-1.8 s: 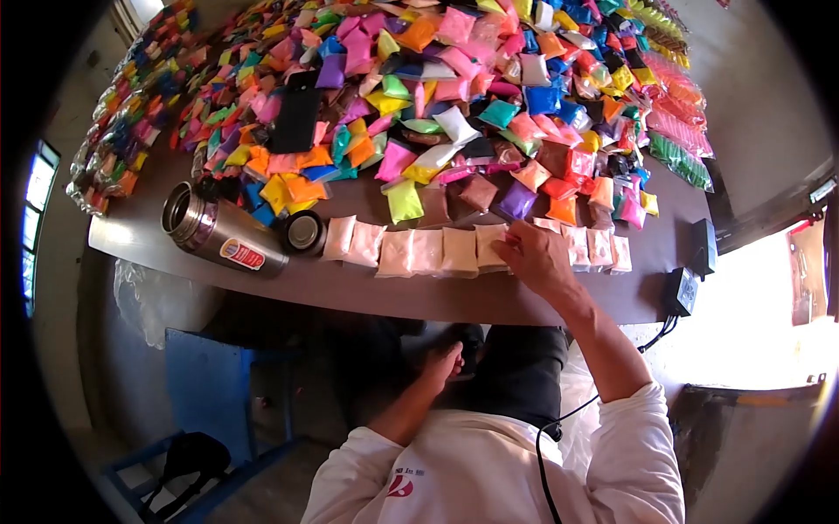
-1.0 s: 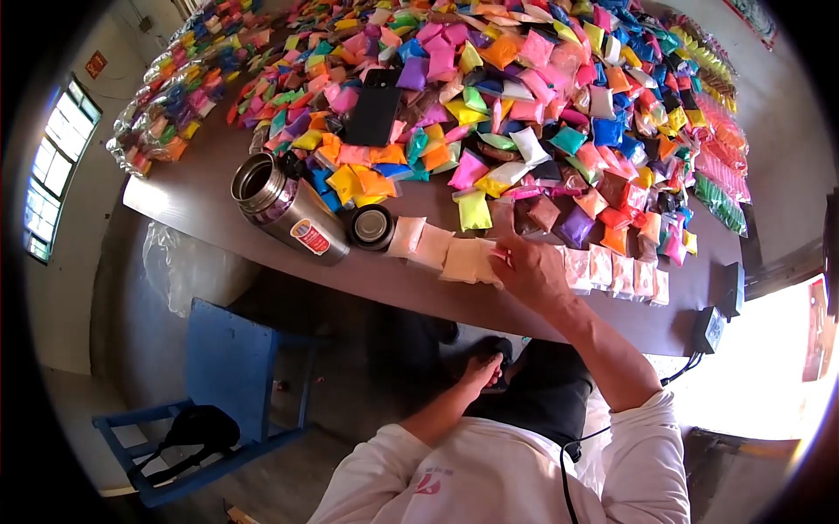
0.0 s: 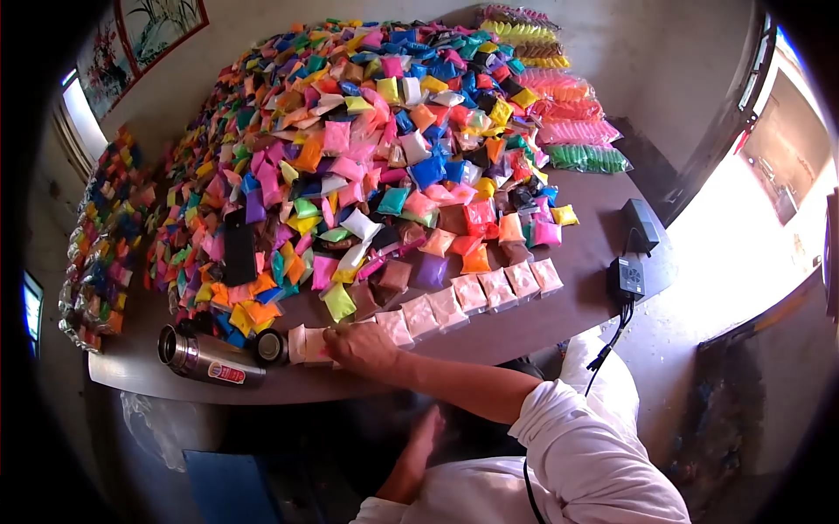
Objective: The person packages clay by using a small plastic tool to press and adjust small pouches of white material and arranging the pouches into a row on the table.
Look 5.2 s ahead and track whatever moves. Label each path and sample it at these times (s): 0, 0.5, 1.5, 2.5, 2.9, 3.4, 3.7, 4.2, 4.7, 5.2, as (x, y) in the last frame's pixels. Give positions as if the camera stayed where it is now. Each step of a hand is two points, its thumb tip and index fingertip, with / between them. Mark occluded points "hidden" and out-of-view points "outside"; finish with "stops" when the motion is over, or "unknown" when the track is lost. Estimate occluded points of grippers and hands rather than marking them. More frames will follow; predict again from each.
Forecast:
white clay pouch with blue smears: hidden hidden (472, 128) (485, 380) (488, 394) (483, 366) (490, 361) (503, 358) (516, 348) (520, 346)
small pink plastic tool: hidden hidden (499, 135) (508, 349) (505, 363) (533, 338) (519, 349) (535, 328) (542, 340) (523, 355)
left hand: (435, 405)/(436, 418) (434, 404)/(437, 417) (430, 408)/(432, 420) (445, 397)/(456, 417) (464, 385)/(486, 391) (459, 366)/(480, 388) (471, 364)/(492, 386) (489, 364)/(501, 388) (503, 356)/(514, 382) (508, 356)/(518, 380)
right hand: (333, 345)/(333, 338) (438, 191)/(437, 186) (487, 140)/(490, 143) (496, 357)/(499, 370) (496, 372)/(500, 382) (525, 343)/(521, 352) (516, 353)/(510, 348) (540, 333)/(531, 334) (551, 349)/(549, 341) (532, 364)/(538, 363)

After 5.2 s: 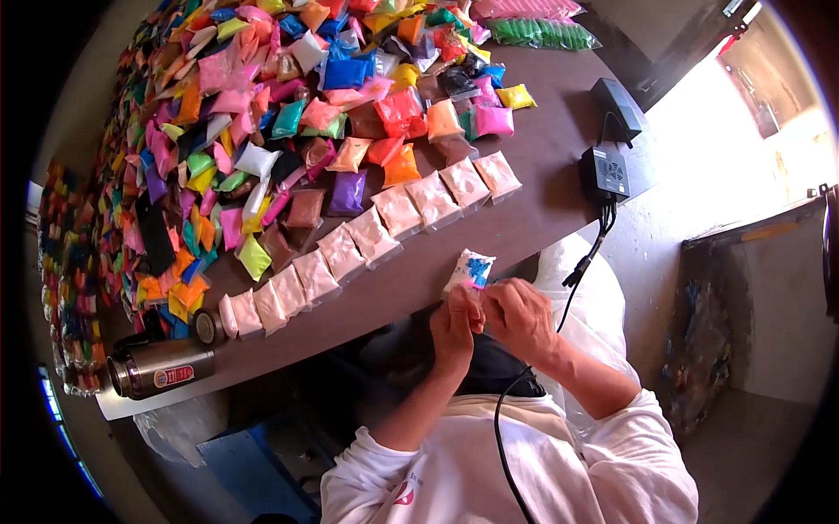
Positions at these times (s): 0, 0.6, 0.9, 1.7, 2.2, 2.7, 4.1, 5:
white clay pouch with blue smears: (471, 274) (476, 269) (478, 267) (483, 278) (489, 280) (484, 280) (494, 277) (492, 277)
small pink plastic tool: (475, 287) (505, 269) (508, 253) (514, 266) (517, 256) (521, 245) (521, 274) (509, 281)
left hand: (456, 290)/(474, 316) (463, 283)/(480, 315) (470, 282)/(487, 312) (474, 291)/(484, 326) (483, 293)/(495, 323) (482, 292)/(492, 319) (479, 287)/(476, 321) (480, 285)/(478, 320)
right hand: (489, 297)/(495, 298) (510, 279)/(514, 280) (519, 264)/(524, 269) (531, 275)/(535, 279) (517, 285)/(524, 288) (532, 255)/(537, 258) (525, 288)/(527, 288) (529, 287)/(527, 285)

